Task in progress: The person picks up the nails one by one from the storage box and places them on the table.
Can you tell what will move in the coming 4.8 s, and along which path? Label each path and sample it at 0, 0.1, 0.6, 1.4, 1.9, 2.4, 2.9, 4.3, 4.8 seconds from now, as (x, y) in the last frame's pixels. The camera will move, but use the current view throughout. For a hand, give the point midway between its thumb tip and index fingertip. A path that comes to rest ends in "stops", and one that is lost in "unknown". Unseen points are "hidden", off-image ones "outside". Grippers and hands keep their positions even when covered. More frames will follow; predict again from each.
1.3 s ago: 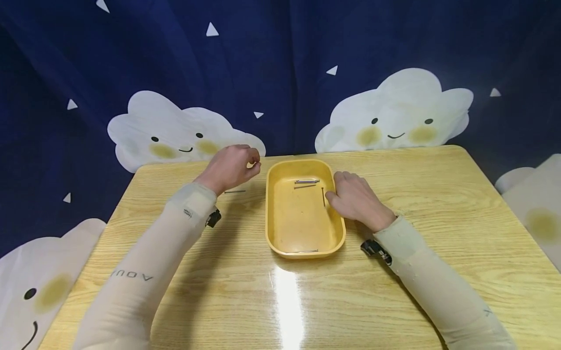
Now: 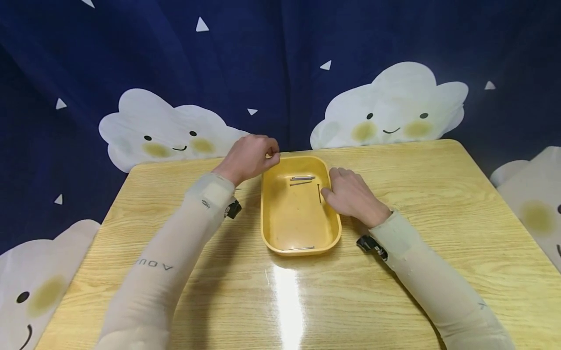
left hand: (279, 156) (281, 157) (290, 158) (300, 158) (307, 161) (306, 165) (307, 176) (295, 185) (295, 186)

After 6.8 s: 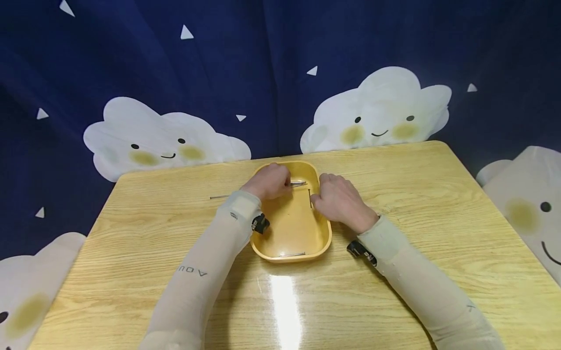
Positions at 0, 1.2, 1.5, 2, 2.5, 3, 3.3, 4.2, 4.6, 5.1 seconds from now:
thin metal nail: (296, 185) (292, 184) (288, 180) (281, 177) (274, 177) (264, 176) (257, 175) (235, 185) (227, 190) (219, 195)
left hand: (288, 189) (282, 184) (278, 183) (268, 181) (263, 181) (254, 181) (249, 182) (232, 192) (224, 199) (217, 206)

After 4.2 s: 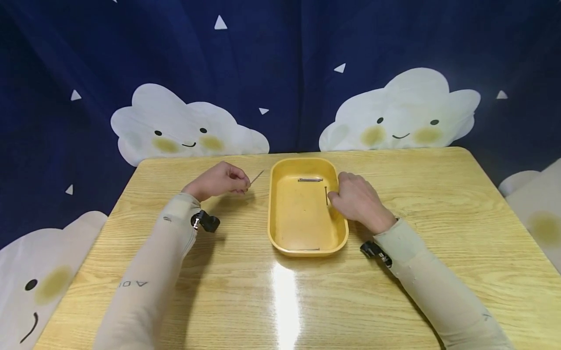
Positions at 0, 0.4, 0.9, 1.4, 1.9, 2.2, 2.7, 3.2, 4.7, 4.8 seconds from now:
thin metal nail: (256, 178) (248, 182) (240, 187) stops
left hand: (251, 185) (243, 191) (235, 197) (230, 196) (230, 194) (231, 193) (229, 191) (225, 186) (255, 169) (257, 168)

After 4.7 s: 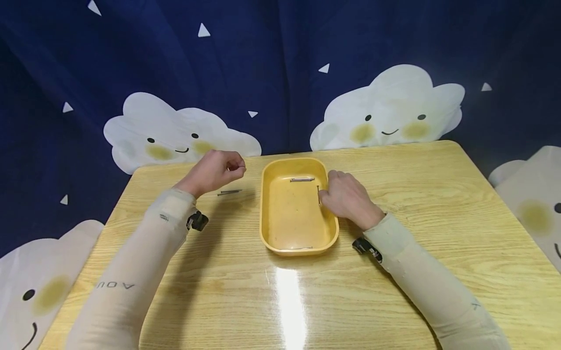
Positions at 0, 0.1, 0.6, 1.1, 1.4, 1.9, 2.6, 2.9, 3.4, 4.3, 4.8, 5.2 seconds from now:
left hand: (245, 171) (247, 170) (259, 162) (268, 159) (273, 160) (279, 160) (285, 156) (290, 156) (297, 158) (305, 174) (303, 177) (301, 179)

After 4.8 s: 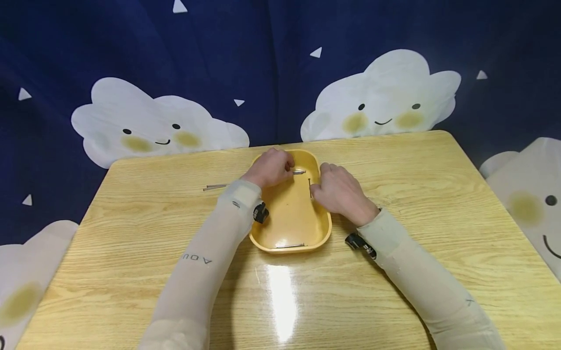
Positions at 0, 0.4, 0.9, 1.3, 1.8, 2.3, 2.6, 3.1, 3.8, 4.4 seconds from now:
thin metal nail: (298, 173) (298, 173) (296, 174) (295, 174) (295, 175) (293, 177) (292, 177) (292, 174) (289, 167) (278, 159)
left hand: (293, 171) (291, 173) (285, 176) (284, 177) (286, 178) (284, 179) (284, 179) (286, 177) (285, 168) (276, 161)

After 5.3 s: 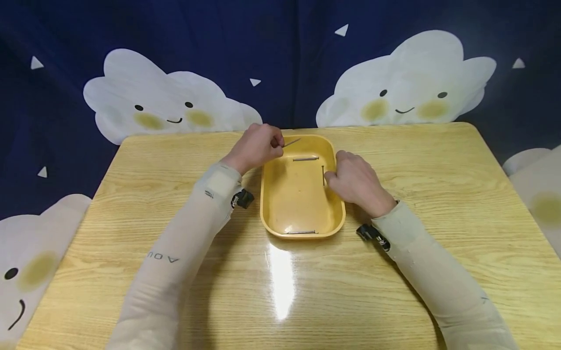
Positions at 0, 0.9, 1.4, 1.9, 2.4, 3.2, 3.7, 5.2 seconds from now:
thin metal nail: (290, 143) (276, 145) (266, 151) (257, 155) (249, 159) (235, 167) (231, 170) (228, 171)
left hand: (283, 148) (269, 152) (260, 157) (251, 160) (242, 165) (231, 175) (227, 177) (223, 177)

